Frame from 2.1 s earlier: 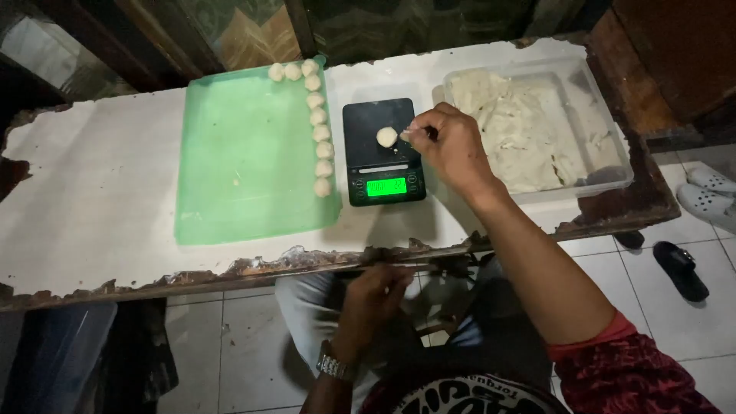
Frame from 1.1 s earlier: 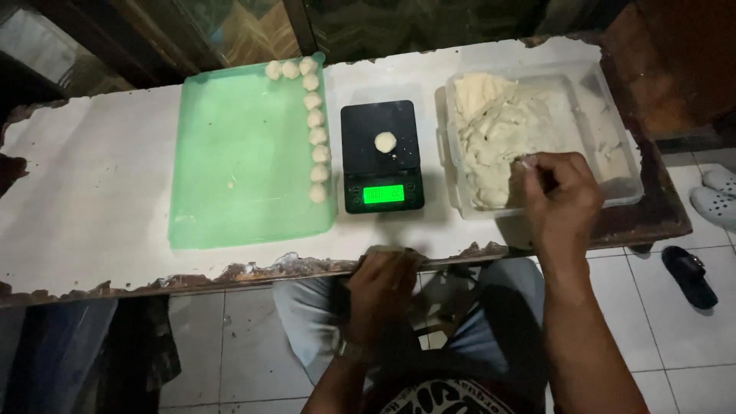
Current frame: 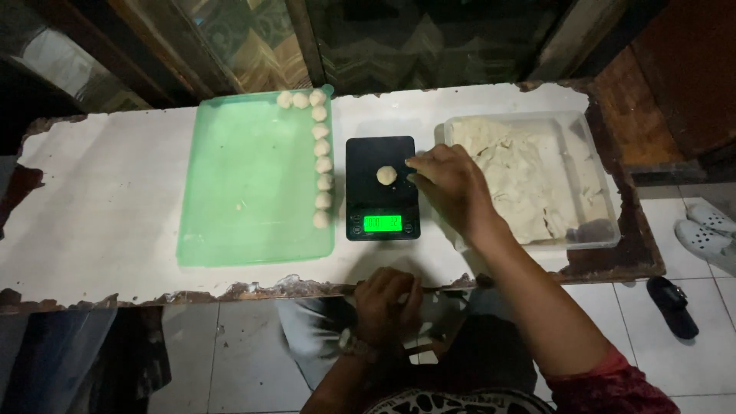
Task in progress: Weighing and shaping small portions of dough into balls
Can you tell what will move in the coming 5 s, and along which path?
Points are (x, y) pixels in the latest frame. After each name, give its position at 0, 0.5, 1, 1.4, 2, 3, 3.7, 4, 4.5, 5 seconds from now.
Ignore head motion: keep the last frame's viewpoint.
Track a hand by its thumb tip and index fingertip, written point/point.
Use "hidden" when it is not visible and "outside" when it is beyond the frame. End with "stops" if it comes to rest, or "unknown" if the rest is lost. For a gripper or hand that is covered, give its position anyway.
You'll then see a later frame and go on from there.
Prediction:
tiny dough scraps: hidden hidden hidden hidden (416, 145) (493, 202) (422, 175) (417, 170) (409, 164) (402, 158)
left hand: (420, 279)/(415, 290) (378, 195)/(377, 175) (391, 182)/(391, 167) (391, 182)/(390, 177) (391, 183)/(387, 168) (397, 264)/(403, 259) (373, 236)/(381, 243) (387, 186)/(381, 169) (397, 175)/(394, 172) (391, 178)/(392, 176)
right hand: (414, 176)/(408, 159) (381, 179)/(399, 168) (382, 173)/(400, 174) (385, 167)/(399, 165) (413, 142)/(418, 134) (493, 203)/(497, 197) (428, 180)/(423, 168) (403, 173)/(402, 174) (393, 175)/(399, 174) (396, 160)/(405, 160)

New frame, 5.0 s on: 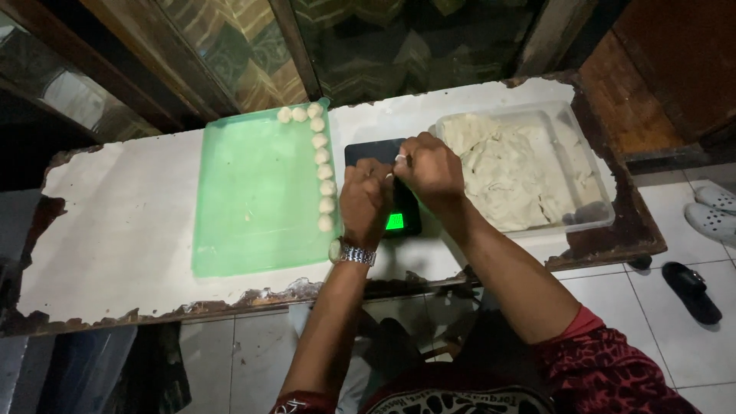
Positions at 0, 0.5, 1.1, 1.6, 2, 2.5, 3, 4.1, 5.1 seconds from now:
tiny dough scraps: (400, 159) (445, 150) (481, 256) (499, 244) (507, 256) hidden hidden (463, 158) (510, 235)
left hand: (391, 179)/(392, 176) (390, 176)/(384, 159) (471, 262)/(470, 254) (491, 251)/(493, 240) (499, 252)/(504, 245) (473, 245)/(465, 225) (390, 180)/(382, 175) (397, 169)/(393, 169) (511, 245)/(510, 227)
right hand: (395, 161)/(404, 161) (446, 156)/(446, 145) (480, 256)/(481, 252) (511, 251)/(501, 248) (510, 257)/(508, 252) (490, 231)/(481, 222) (405, 169)/(407, 164) (466, 173)/(464, 153) (513, 234)/(512, 225)

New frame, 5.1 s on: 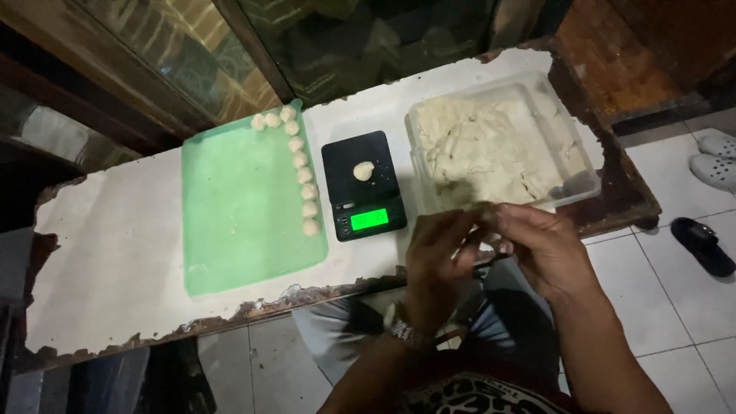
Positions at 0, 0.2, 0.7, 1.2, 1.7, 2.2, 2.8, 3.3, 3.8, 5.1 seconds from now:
tiny dough scraps: (488, 219) (500, 220) (503, 228) (494, 220) (498, 187) hidden hidden hidden hidden hidden
left hand: (487, 230)/(483, 211) (487, 230)/(495, 216) (496, 223)/(496, 217) (482, 217)/(488, 205) (475, 211)/(478, 197) (485, 209)/(502, 190) (508, 186)/(481, 176) (384, 164)/(366, 164) (364, 175)/(351, 158) (420, 263)/(403, 253)
right hand: (493, 216)/(492, 206) (503, 224)/(501, 210) (507, 224)/(504, 216) (501, 218)/(499, 213) (506, 191)/(511, 181) (513, 219)/(498, 186) (515, 195)/(522, 191) (517, 211)/(532, 219) (462, 241)/(455, 223) (437, 261)/(427, 234)

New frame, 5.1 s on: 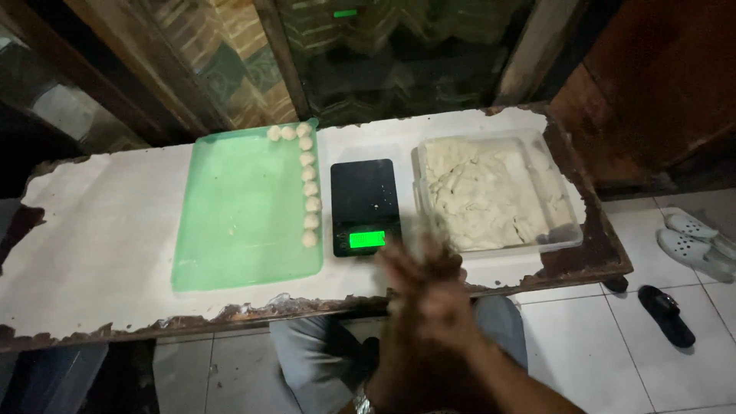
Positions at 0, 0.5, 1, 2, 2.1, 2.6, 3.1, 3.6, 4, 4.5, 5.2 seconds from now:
small dough ball: hidden hidden (414, 286) (417, 281) (418, 281) (413, 281) (406, 278) (400, 286) (396, 297) (325, 249) (230, 184)
left hand: (415, 283)/(401, 271) (412, 283)/(430, 262) (398, 265)/(404, 248) (429, 293)/(412, 260) (431, 300)/(417, 264) (420, 299)/(418, 268) (421, 292)/(401, 266) (414, 305)/(400, 274) (408, 309)/(402, 278) (404, 304)/(408, 289) (261, 189)/(248, 171)
right hand: (427, 288)/(421, 260) (398, 305)/(404, 249) (431, 283)/(436, 276) (436, 283)/(423, 270) (436, 284)/(426, 273) (437, 276)/(419, 276) (432, 268)/(421, 279) (424, 275)/(417, 290) (418, 292)/(409, 289) (393, 310)/(393, 283) (480, 252)/(508, 227)

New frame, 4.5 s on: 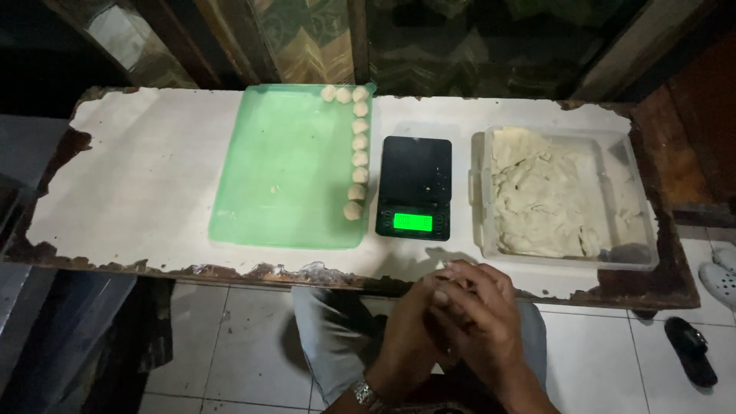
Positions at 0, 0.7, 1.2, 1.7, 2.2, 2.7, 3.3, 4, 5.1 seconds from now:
small dough ball: (380, 232) (290, 147) (313, 86) (316, 87) (318, 86) (324, 87) stops
small lump of dough: hidden hidden hidden hidden hidden hidden hidden (602, 225) (638, 230)
left hand: (449, 303)/(454, 287) (308, 154)/(298, 133) (316, 93)/(315, 76) (309, 99)/(311, 76) (311, 96)/(312, 79) (315, 93)/(306, 69) (570, 248)/(577, 240) (565, 239)/(564, 232) (574, 240)/(563, 235)
right hand: (434, 306)/(440, 278) (541, 263)/(579, 241) (542, 260)/(571, 236) (549, 261)/(574, 238) (553, 258)/(563, 238) (551, 256)/(564, 240) (602, 241)/(613, 224) (587, 241)/(597, 223) (616, 234)/(628, 220)

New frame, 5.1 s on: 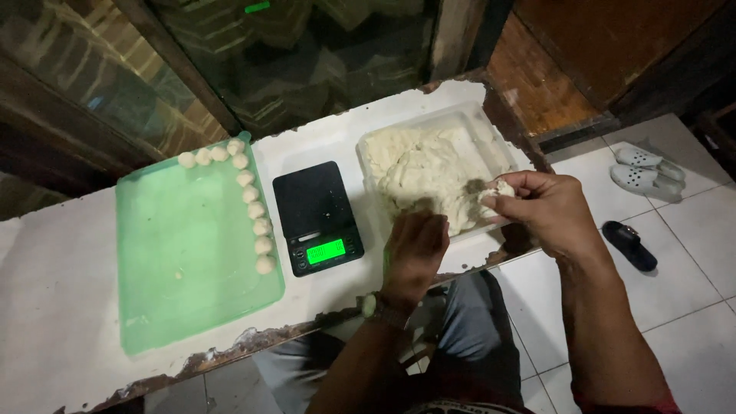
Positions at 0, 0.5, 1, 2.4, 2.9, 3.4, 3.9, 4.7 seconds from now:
small lump of dough: (497, 195) (491, 180) (455, 202) (420, 239) (411, 238) (438, 243) (412, 236) (403, 281)
left hand: (453, 223)/(444, 222) (457, 224)/(448, 213) (453, 225)/(449, 220) (435, 274)/(425, 251) (412, 244)/(400, 235) (436, 270)/(424, 239) (419, 248)/(399, 225) (405, 283)/(392, 265)
right hand: (481, 206)/(487, 189) (489, 177)/(490, 167) (460, 207)/(460, 192) (436, 238)/(416, 250) (437, 254)/(420, 233) (447, 248)/(445, 238) (444, 266)/(433, 246) (435, 301)/(440, 245)

